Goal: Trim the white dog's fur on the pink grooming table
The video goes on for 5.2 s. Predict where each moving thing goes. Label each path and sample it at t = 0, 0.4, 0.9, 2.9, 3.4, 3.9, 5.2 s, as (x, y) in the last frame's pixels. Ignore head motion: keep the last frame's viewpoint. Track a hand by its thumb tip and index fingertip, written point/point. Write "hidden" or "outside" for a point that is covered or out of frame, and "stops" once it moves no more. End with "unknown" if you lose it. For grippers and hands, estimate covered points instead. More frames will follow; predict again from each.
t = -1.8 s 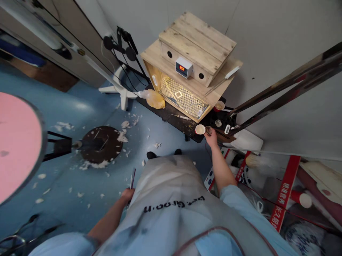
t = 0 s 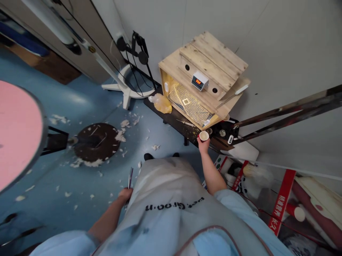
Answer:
purple grooming comb: (130, 179) (121, 175) (88, 142) outside outside hidden outside
left hand: (132, 189)/(131, 192) (124, 182)/(125, 186) (99, 151)/(104, 151) unknown
right hand: (198, 138)/(204, 136) (189, 146)/(192, 144) (99, 173)/(107, 169) outside outside outside outside

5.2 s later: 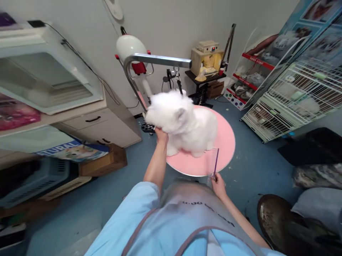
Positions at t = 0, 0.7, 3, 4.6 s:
purple grooming comb: (214, 161) (205, 146) (233, 155) (233, 157)
silver grooming scissors: (212, 176) (197, 149) (213, 199) (222, 184)
fluffy white dog: hidden (192, 121) (198, 124) (202, 131)
right hand: (211, 175)/(212, 177) (186, 147)/(187, 150) (211, 167)/(209, 172) (221, 175)/(220, 166)

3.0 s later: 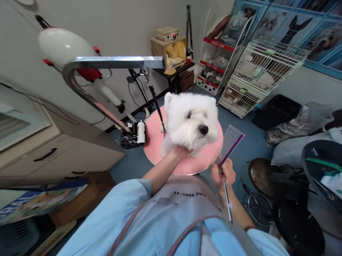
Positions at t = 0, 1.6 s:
silver grooming scissors: (227, 196) (226, 175)
fluffy white dog: (188, 126) (194, 131)
left hand: (184, 122)/(196, 118) (184, 134)/(195, 129)
right hand: (214, 164)/(214, 170) (224, 166)/(220, 158)

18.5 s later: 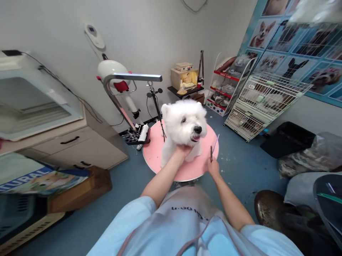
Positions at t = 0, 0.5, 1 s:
purple grooming comb: (215, 146) (208, 120) (207, 130)
silver grooming scissors: (211, 154) (209, 139) (202, 145)
right hand: (207, 157)/(206, 155) (211, 141)/(208, 139) (214, 144)/(210, 141)

